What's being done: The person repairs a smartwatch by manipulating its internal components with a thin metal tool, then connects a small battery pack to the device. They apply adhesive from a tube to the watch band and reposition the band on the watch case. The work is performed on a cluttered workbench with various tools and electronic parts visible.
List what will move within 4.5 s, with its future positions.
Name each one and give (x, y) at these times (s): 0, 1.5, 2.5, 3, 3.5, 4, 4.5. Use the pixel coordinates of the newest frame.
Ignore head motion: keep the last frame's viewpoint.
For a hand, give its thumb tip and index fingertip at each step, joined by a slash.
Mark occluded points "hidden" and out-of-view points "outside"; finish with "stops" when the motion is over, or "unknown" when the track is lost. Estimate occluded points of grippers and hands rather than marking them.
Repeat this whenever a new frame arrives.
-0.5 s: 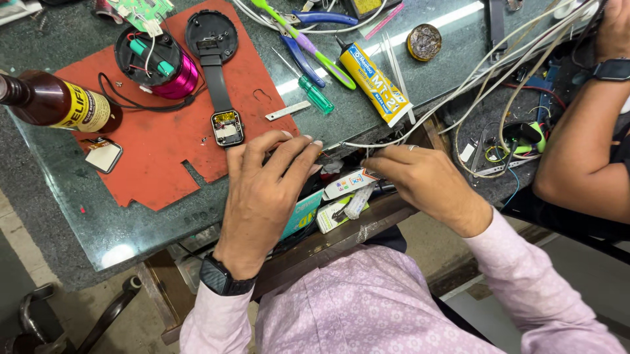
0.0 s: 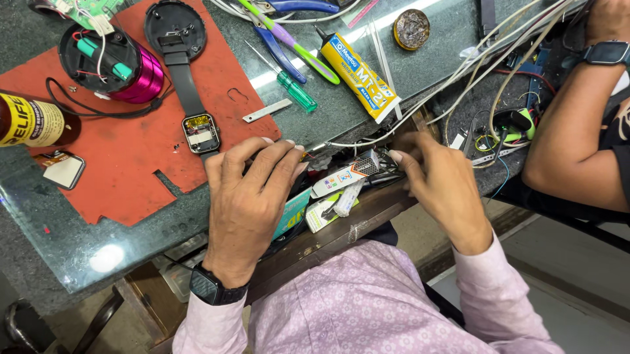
right hand: (395, 156)/(403, 144) (330, 158)/(330, 142) (330, 158)/(330, 148) (330, 158)/(329, 147) (329, 157)/(328, 144) (346, 161)/(352, 143) (367, 210)/(364, 202)

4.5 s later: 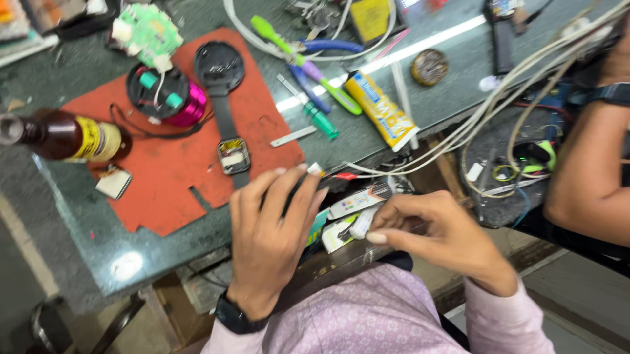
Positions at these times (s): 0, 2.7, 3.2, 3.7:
right hand: (379, 236)/(376, 227) outside outside outside

